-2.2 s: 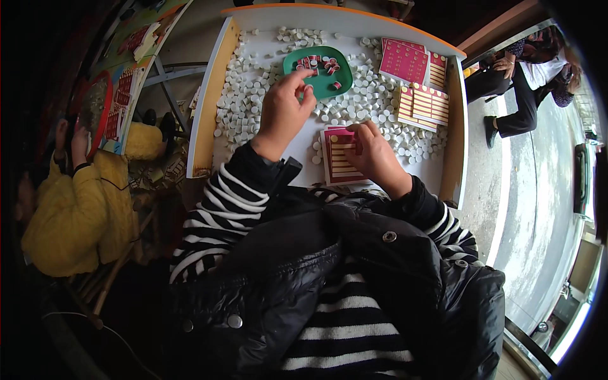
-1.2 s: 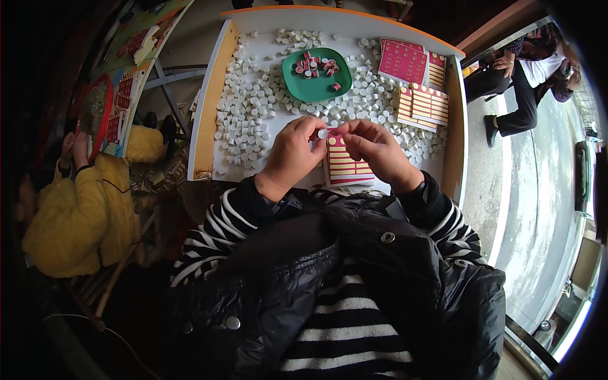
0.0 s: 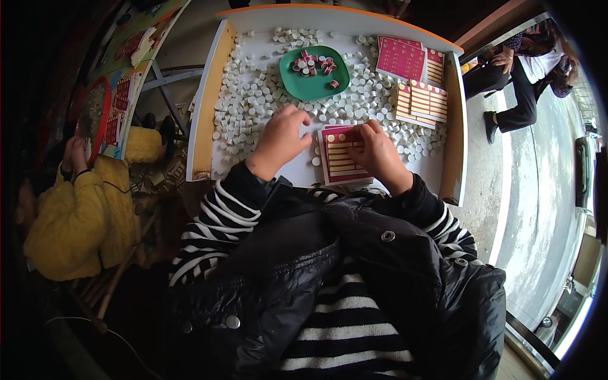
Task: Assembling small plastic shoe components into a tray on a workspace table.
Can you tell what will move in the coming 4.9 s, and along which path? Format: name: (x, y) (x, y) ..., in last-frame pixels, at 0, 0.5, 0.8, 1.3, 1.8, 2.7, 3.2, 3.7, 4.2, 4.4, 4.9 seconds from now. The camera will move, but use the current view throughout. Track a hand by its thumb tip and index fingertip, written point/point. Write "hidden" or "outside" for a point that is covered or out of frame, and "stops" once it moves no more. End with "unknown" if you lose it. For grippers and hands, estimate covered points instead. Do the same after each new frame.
small white plastic cap: hidden (314, 133) (324, 130) (329, 132) (309, 111) hidden hidden hidden hidden hidden hidden
small white plastic cap: hidden hidden hidden hidden hidden hidden (308, 133) (329, 132) stops
left hand: (304, 123)/(306, 111) (315, 138)/(315, 127) (322, 135)/(324, 122) (329, 138)/(332, 124) (318, 109)/(320, 90) (317, 154)/(315, 144) (311, 139)/(310, 130) (329, 137)/(329, 123) stops
right hand: (352, 148)/(355, 133) (353, 146)/(358, 135) (356, 137)/(354, 136) (347, 136)/(337, 132) (350, 140)/(350, 128) (363, 146)/(366, 133) (362, 142)/(367, 134) (353, 138)/(346, 133) (348, 137)/(336, 132) (354, 134)/(340, 129) (349, 136)/(335, 130)

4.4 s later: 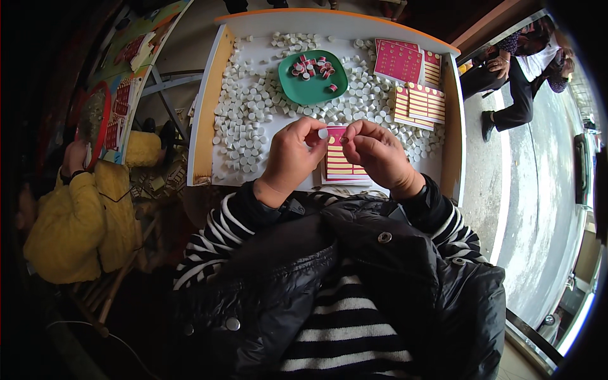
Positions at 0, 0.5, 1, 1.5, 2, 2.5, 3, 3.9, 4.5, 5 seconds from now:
mostly peeled red and yellow sticker sheet: (344, 157) (344, 157) (344, 157) (344, 157) (344, 157) (344, 157) (344, 157) (347, 162) (403, 102) (403, 102)
small white plastic cap: (323, 134) (325, 135) (309, 95) hidden hidden hidden hidden hidden hidden hidden
small white plastic cap: (313, 165) (313, 165) (313, 165) (313, 165) (335, 139) (351, 144) (346, 137) hidden hidden hidden
left hand: (325, 142)/(325, 128) (328, 141)/(327, 126) (312, 102)/(315, 82) (307, 167)/(309, 154) (334, 144)/(334, 135) (349, 150)/(352, 139) (345, 142)/(348, 128) (329, 140)/(324, 133) (314, 167)/(316, 113) outside
right hand: (352, 137)/(338, 132) (348, 139)/(333, 133) (364, 139)/(365, 124) (372, 149)/(375, 139) (373, 141)/(375, 136) (373, 142)/(374, 141) (361, 139)/(352, 136) (364, 150)/(367, 141) (449, 118)/(464, 103) (442, 150)/(455, 137)

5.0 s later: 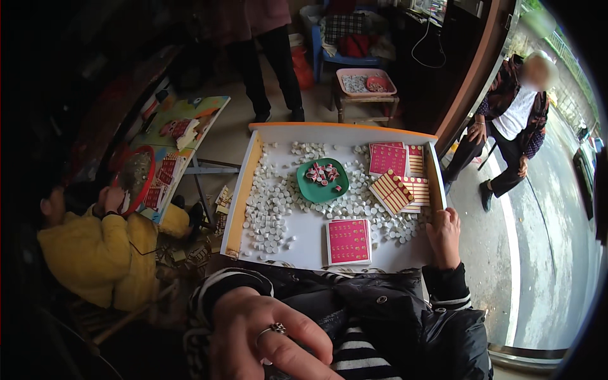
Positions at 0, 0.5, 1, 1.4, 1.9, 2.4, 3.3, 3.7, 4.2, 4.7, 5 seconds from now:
right hand: (431, 226)/(440, 211) (439, 226)/(446, 211) (566, 283)/(559, 216) (412, 95)/(448, 97) unknown

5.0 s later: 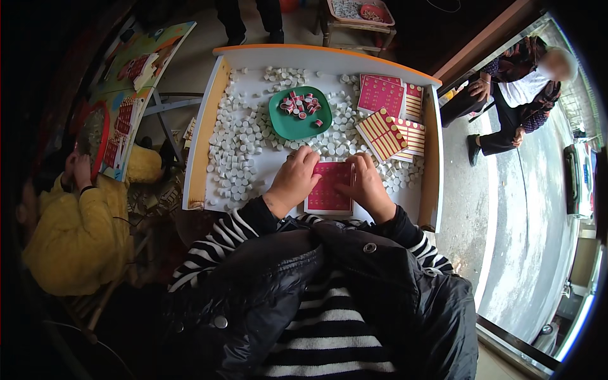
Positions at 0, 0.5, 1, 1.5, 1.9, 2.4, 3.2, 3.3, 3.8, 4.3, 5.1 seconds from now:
pink sticker sheet with gold print: (330, 186) (330, 186) (333, 188) (343, 182) (337, 182) (335, 193) (335, 187) (335, 184) (340, 193) (332, 193) (334, 194)
narrow pink sticker strip: hidden hidden hidden hidden hidden hidden hidden hidden hidden (319, 165) (336, 171)
left hand: (318, 177)/(317, 160) (315, 175)/(318, 161) (318, 167)/(325, 155) (336, 154)/(343, 147) (336, 162)/(339, 155) (336, 165)/(339, 159) (332, 164)/(337, 156) (331, 163)/(335, 156) (319, 159)/(320, 158) (316, 165)/(314, 163) (300, 154)/(298, 149)
right hand: (339, 186)/(349, 160) (340, 182)/(347, 159) (343, 169)/(344, 168) (360, 158)/(362, 158) (359, 165)/(362, 160) (353, 171)/(356, 161) (351, 163)/(353, 155) (351, 164)/(353, 158) (354, 167)/(356, 163) (326, 182)/(323, 165) (330, 189)/(344, 168)

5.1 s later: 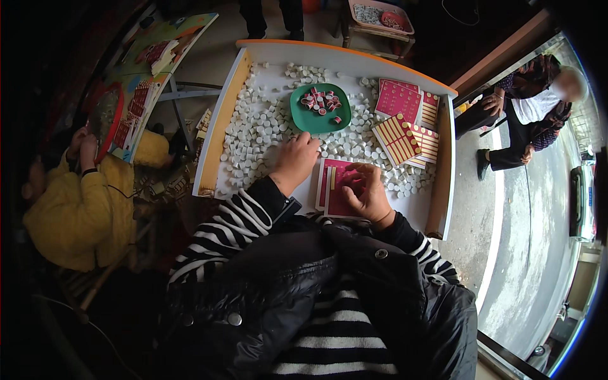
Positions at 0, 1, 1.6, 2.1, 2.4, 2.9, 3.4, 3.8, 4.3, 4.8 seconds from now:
small white plastic cap: hidden (338, 151) (342, 158) (346, 160) (340, 154) (344, 160) stops
narrow pink sticker strip: (350, 172) (365, 156) (347, 158) (350, 161) (345, 155) (345, 160) stops
left hand: (315, 152)/(313, 147) (339, 160)/(339, 149) (340, 162)/(343, 151) (343, 166)/(346, 153) (339, 159)/(339, 147) (345, 168)/(346, 156) (337, 162)/(344, 152) (330, 160)/(341, 152) (333, 167)/(343, 157) (344, 169)/(347, 155)
right hand: (343, 189)/(358, 170) (361, 155)/(374, 144) (347, 159)/(372, 157) (354, 159)/(363, 158) (354, 158)/(363, 156) (354, 159)/(357, 159) (346, 161)/(355, 159) (345, 168)/(355, 165) (348, 162)/(354, 161) (353, 159)/(355, 157)

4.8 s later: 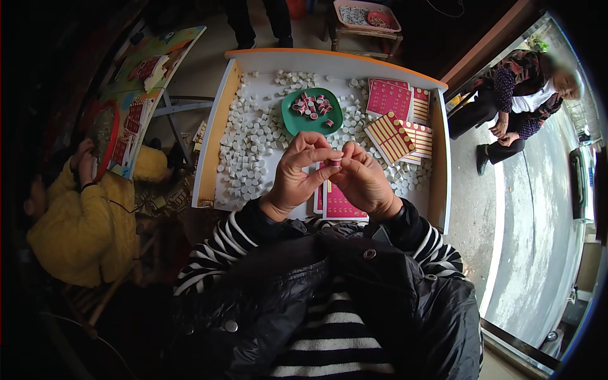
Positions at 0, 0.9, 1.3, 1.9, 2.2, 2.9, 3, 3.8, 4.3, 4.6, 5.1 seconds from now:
narrow pink sticker strip: hidden hidden hidden (339, 180) (346, 171) (335, 167) (334, 167) (335, 171) hidden hidden hidden
left hand: (337, 171)/(339, 157) (305, 182)/(302, 174) (309, 155)/(304, 150) (326, 171)/(328, 164) (326, 171)/(328, 160) (327, 173)/(330, 165) (321, 172)/(325, 162) (325, 174)/(331, 161) (339, 182)/(341, 163) (331, 170)/(332, 157) (311, 171)/(308, 163)
right hand: (346, 160)/(347, 158) (346, 180)/(350, 172) (342, 183)/(340, 169) (343, 195)/(350, 188) (346, 173)/(361, 174) (335, 170)/(353, 170) (342, 168)/(355, 169) (341, 172)/(348, 169) (343, 177)/(349, 168) (327, 178)/(339, 164) (343, 178)/(350, 169)

